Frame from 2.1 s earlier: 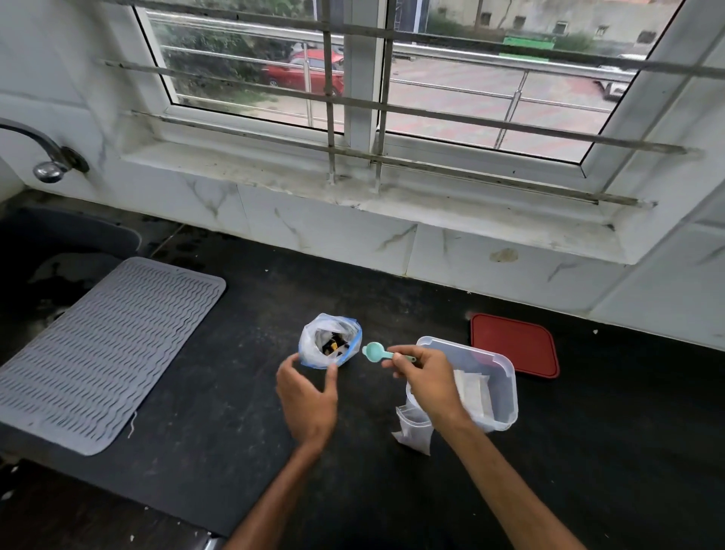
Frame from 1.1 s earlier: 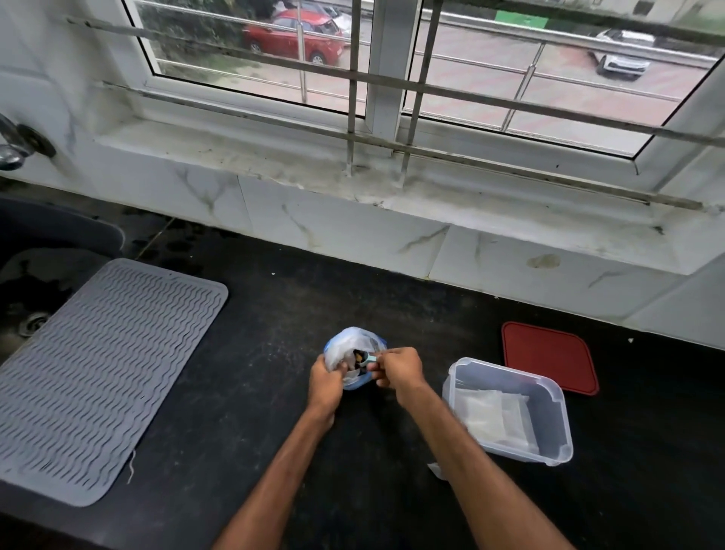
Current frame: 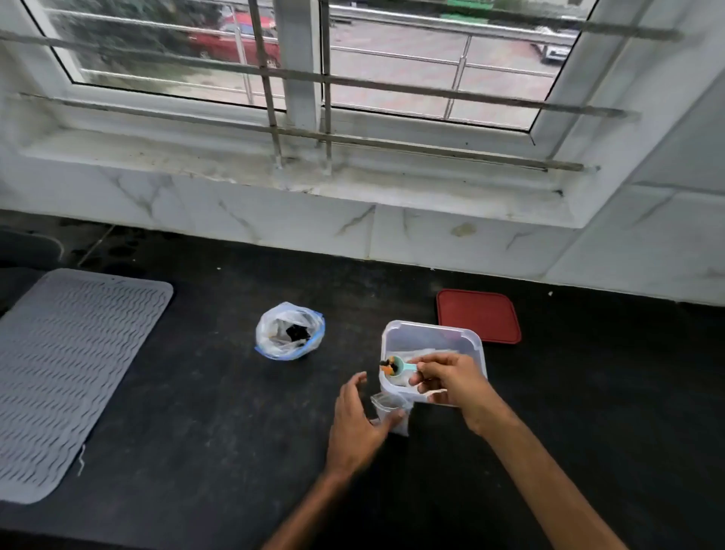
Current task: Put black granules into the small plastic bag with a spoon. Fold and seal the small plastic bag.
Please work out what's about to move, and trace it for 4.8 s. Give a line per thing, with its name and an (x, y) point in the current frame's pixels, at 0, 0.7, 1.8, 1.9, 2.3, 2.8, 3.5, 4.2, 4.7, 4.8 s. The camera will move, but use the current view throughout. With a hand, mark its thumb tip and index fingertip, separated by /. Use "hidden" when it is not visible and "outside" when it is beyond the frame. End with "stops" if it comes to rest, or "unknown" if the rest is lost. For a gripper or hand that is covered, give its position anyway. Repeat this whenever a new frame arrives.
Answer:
teal measuring spoon: (403, 366) (409, 412) (515, 403) (513, 404) (522, 407) stops
small clear plastic bag: (392, 413) (395, 424) (450, 440) (450, 440) (450, 440) (419, 447) stops
left hand: (404, 411)/(368, 376) (410, 429)/(396, 404) (447, 413)/(451, 393) (422, 408)/(424, 388) (373, 415)/(378, 398) (373, 411)/(377, 416) (396, 415)/(393, 417) (389, 416)/(389, 420) (393, 422)/(396, 415) (391, 421)/(395, 417)
right hand: (422, 369)/(410, 366) (415, 420)/(405, 398) (524, 414)/(526, 411) (522, 413)/(527, 411) (424, 424)/(427, 414) (420, 419)/(422, 420) (398, 415)/(396, 408) (396, 417)/(396, 411) (403, 421)/(406, 417) (405, 420)/(405, 410)

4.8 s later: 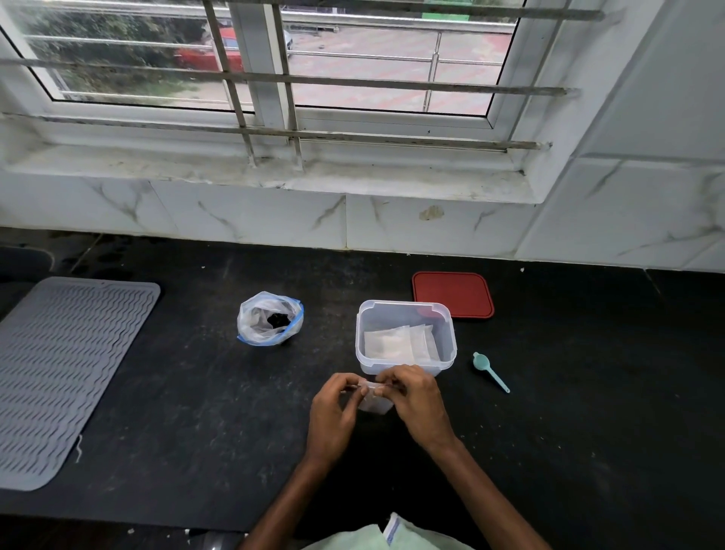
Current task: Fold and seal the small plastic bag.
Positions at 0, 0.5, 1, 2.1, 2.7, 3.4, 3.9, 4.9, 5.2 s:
small clear plastic bag: (375, 397) (379, 393) (377, 385) (379, 378) (379, 378) (379, 378) (379, 378) hidden hidden
small clear plastic bag: hidden hidden hidden hidden (380, 348) (366, 366) (356, 362) (361, 366) (363, 363)
left hand: (364, 390)/(368, 385) (371, 403)/(373, 394) (364, 389)/(365, 388) (336, 352)/(325, 340) (376, 341)/(377, 341) (350, 352)/(349, 358) (336, 352)/(331, 361) (374, 380)/(371, 347) (368, 376)/(372, 345)
right hand: (378, 389)/(378, 380) (392, 385)/(395, 384) (395, 375)/(390, 365) (404, 305)/(415, 288) (385, 338)/(380, 337) (371, 339)/(376, 345) (371, 349)/(373, 342) (364, 351)/(372, 346) (369, 348)/(372, 345)

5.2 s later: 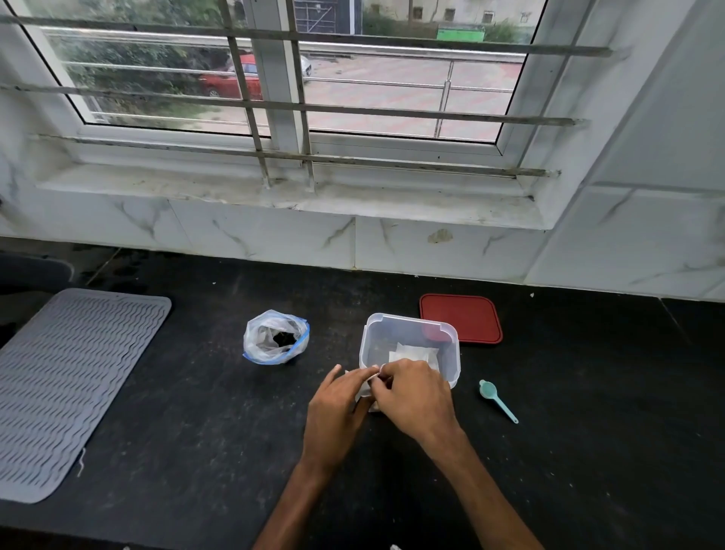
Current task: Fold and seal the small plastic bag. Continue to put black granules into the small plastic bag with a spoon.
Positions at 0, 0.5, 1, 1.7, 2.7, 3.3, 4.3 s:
teal measuring spoon: (496, 398) (496, 398) (496, 398) (496, 398) (496, 398) (502, 375) (284, 366)
blue-rimmed zip bag of black granules: (276, 337) (276, 337) (276, 337) (276, 337) (276, 337) (276, 337) (274, 360)
small clear plastic bag: (366, 388) (369, 396) (373, 394) (363, 389) (379, 403) stops
left hand: (371, 401)/(376, 369) (372, 384)/(373, 365) (374, 382)/(372, 352) (379, 387)/(362, 349) (374, 394)/(381, 375) (434, 391)/(431, 375) (277, 379)/(272, 374)
right hand: (373, 373)/(375, 369) (371, 363)/(374, 373) (371, 367)/(370, 364) (373, 394)/(369, 371) (445, 391)/(442, 373) (499, 382)/(506, 382) (291, 368)/(296, 368)

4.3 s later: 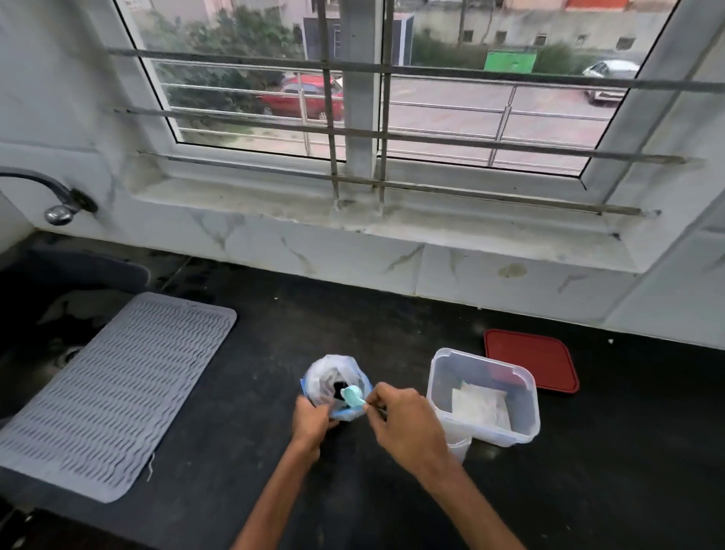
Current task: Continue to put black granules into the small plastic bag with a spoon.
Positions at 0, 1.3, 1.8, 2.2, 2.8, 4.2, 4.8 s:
teal measuring spoon: (360, 400) (355, 421) (357, 422) (444, 419) (472, 441) (323, 423) (344, 428)
blue-rimmed zip bag of black granules: (336, 386) (336, 411) (336, 409) (315, 416) (315, 416) (312, 415) (331, 416)
left hand: (339, 406)/(333, 400) (313, 414)/(311, 407) (322, 419)/(306, 401) (432, 454)/(389, 415) (462, 458)/(441, 435) (314, 430)/(311, 453) (321, 440)/(315, 434)
right hand: (367, 403)/(371, 402) (362, 424)/(359, 435) (367, 428)/(361, 434) (455, 426)/(448, 429) (475, 443)/(472, 443) (330, 419)/(328, 416) (353, 430)/(354, 430)

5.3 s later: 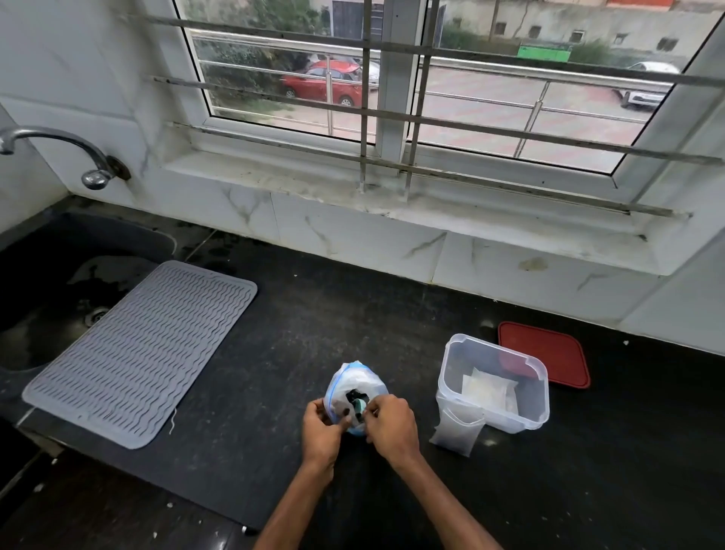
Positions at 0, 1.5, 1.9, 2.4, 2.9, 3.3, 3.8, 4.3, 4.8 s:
teal measuring spoon: (362, 408) (358, 412) (355, 414) (393, 401) (491, 407) (477, 422) (487, 414) (361, 410) (343, 391)
blue-rimmed zip bag of black granules: (355, 396) (349, 397) (347, 397) (337, 398) (337, 398) (337, 398) (337, 398) (337, 398) (335, 389)
left hand: (353, 423)/(337, 409) (322, 404)/(322, 407) (323, 397)/(317, 396) (327, 393)/(307, 369) (460, 430)/(465, 410) (452, 429)/(458, 427) (450, 427)/(457, 419) (318, 404)/(287, 398) (318, 408)/(317, 403)
right hand: (366, 413)/(364, 415) (368, 416)/(359, 421) (366, 420)/(359, 422) (407, 411)/(398, 407) (508, 414)/(501, 412) (481, 423)/(477, 410) (496, 415)/(495, 410) (370, 410)/(363, 407) (357, 388)/(351, 390)

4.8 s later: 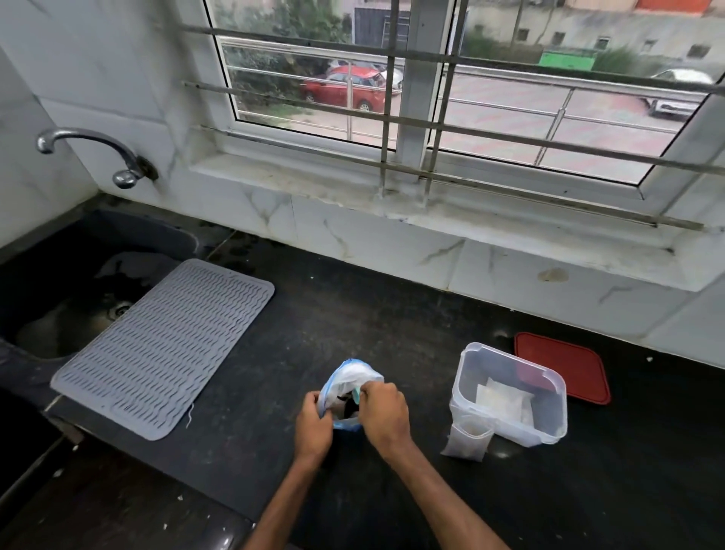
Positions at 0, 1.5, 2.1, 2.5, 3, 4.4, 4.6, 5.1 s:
teal measuring spoon: (357, 395) (374, 401) (378, 403) (378, 407) (380, 402) (495, 422) (485, 426) (490, 428)
blue-rimmed zip bag of black granules: (349, 392) (368, 396) (373, 397) (373, 400) (377, 395) (341, 408) stops
left hand: (331, 410)/(330, 405) (354, 401)/(341, 392) (360, 397)/(352, 389) (352, 400)/(351, 393) (352, 398)/(363, 393) (469, 436)/(468, 413) (462, 441)/(468, 425) (459, 435)/(468, 424)
right hand: (371, 393)/(364, 394) (384, 408)/(373, 412) (389, 408)/(377, 418) (391, 414)/(381, 410) (386, 411)/(380, 422) (511, 426)/(502, 426) (499, 430)/(489, 421) (502, 435)/(493, 418)

